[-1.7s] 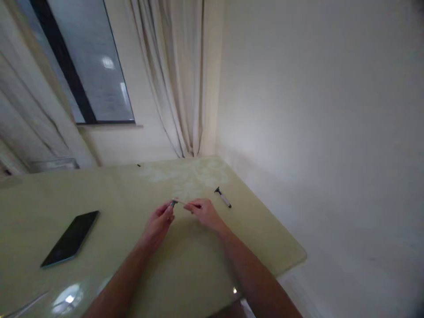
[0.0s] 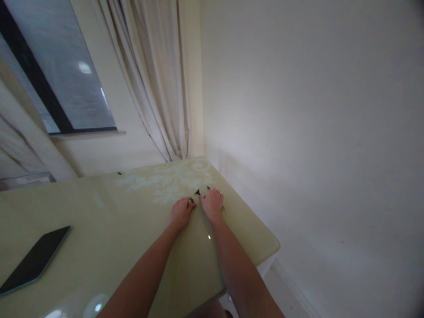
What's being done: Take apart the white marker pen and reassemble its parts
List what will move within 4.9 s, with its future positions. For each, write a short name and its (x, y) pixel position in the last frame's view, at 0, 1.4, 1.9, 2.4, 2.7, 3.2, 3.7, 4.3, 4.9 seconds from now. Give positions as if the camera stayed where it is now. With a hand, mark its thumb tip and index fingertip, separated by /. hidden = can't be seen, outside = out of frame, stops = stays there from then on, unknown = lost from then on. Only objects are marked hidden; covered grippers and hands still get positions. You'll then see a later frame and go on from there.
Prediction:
silver and black razor handle: (201, 198) (202, 196) (202, 196) (201, 196) (196, 199) (157, 207) (155, 214) (152, 214) (169, 206)
white toothbrush with dark bristles: (217, 198) (217, 198) (217, 198) (217, 198) (217, 198) (217, 198) (213, 194) (162, 207) (156, 211)
small dark razor cartridge: (192, 201) (192, 201) (192, 200) (144, 218) (149, 217) (141, 217) (137, 215) (133, 218) (133, 218)
small dark razor cartridge: (197, 192) (197, 192) (197, 192) (197, 193) (191, 195) (154, 203) (147, 206) (148, 205) (167, 193)
left hand: (193, 204)/(192, 199) (192, 203)/(192, 198) (192, 201)/(192, 198) (145, 218)/(146, 216) (149, 220)/(153, 216) (145, 218)/(147, 214) (140, 215)/(143, 212) (153, 221)/(148, 228) (161, 218)/(158, 228)
right hand: (201, 195)/(204, 198) (204, 192)/(203, 194) (204, 194)/(203, 195) (202, 198)/(201, 197) (197, 201)/(195, 199) (157, 210)/(156, 207) (213, 192)/(213, 187) (162, 213)/(161, 208) (162, 201)/(161, 207)

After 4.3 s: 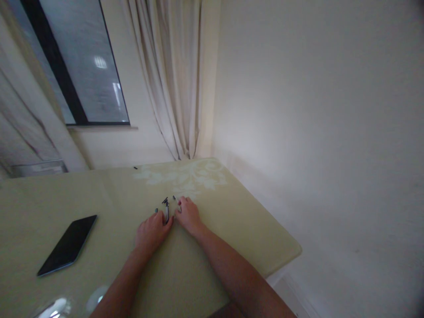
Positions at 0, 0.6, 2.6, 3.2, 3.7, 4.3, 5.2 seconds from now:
silver and black razor handle: (167, 210) (188, 203) (214, 196) (190, 212) (188, 213) (185, 217) (188, 212)
small dark razor cartridge: (156, 211) (156, 211) (156, 211) (179, 209) (180, 212) (178, 215) (176, 208)
small dark razor cartridge: (165, 201) (189, 190) (216, 184) (218, 199) stops
left hand: (169, 216)/(164, 224) (183, 214)/(178, 223) unknown
right hand: (176, 210)/(176, 204) (185, 197)/(181, 203) (219, 178)/(214, 193) (180, 210)/(179, 213) (181, 216)/(180, 214) (183, 218)/(176, 212) (182, 215)/(181, 207)

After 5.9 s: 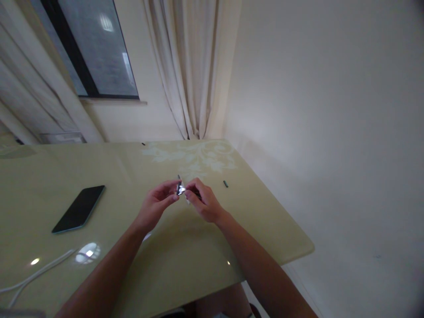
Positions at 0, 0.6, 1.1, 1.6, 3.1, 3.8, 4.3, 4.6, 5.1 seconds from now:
silver and black razor handle: (188, 192) (191, 191) (191, 193) (192, 191) (235, 179) (233, 177) (236, 185) stops
white toothbrush with dark bristles: (184, 190) (184, 190) (184, 190) (184, 190) (184, 190) (182, 192) (221, 179) (244, 176) (238, 178)
small dark razor cartridge: (178, 189) (179, 190) (179, 191) (180, 189) (230, 174) stops
small dark razor cartridge: (226, 184) (226, 184) (226, 184) (226, 184) (226, 184) (226, 184) (226, 184) (226, 184) (214, 182)
left hand: (179, 196)/(180, 183) (181, 196)/(181, 184) (183, 198)/(181, 187) (182, 196)/(181, 185) (188, 206)/(187, 204) (182, 203)/(176, 210) (202, 194)/(199, 201) (215, 190)/(212, 181) (212, 186)/(209, 180)
right hand: (185, 193)/(186, 194) (186, 193)/(186, 193) (184, 194)/(186, 196) (184, 192)/(186, 194) (231, 179)/(232, 179) (230, 174)/(231, 175) (214, 165)/(209, 173) (243, 160)/(235, 169) (222, 165)/(221, 173)

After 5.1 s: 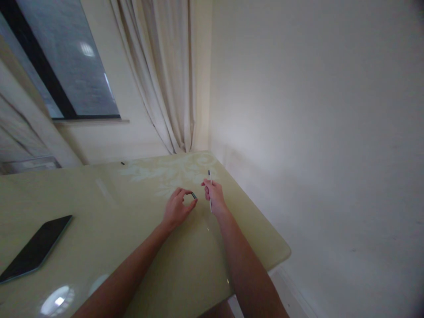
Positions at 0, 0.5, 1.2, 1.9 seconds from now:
white toothbrush with dark bristles: (210, 191) (178, 202) (173, 206) (162, 208)
small dark razor cartridge: (194, 196) (170, 204) (173, 211) (157, 204)
left hand: (195, 199)/(192, 194) (173, 209)/(168, 200) (175, 212)/(176, 202) (161, 206)/(162, 198)
right hand: (203, 178)/(203, 185) (172, 203)/(177, 205) (171, 204)/(175, 209) (167, 204)/(177, 217)

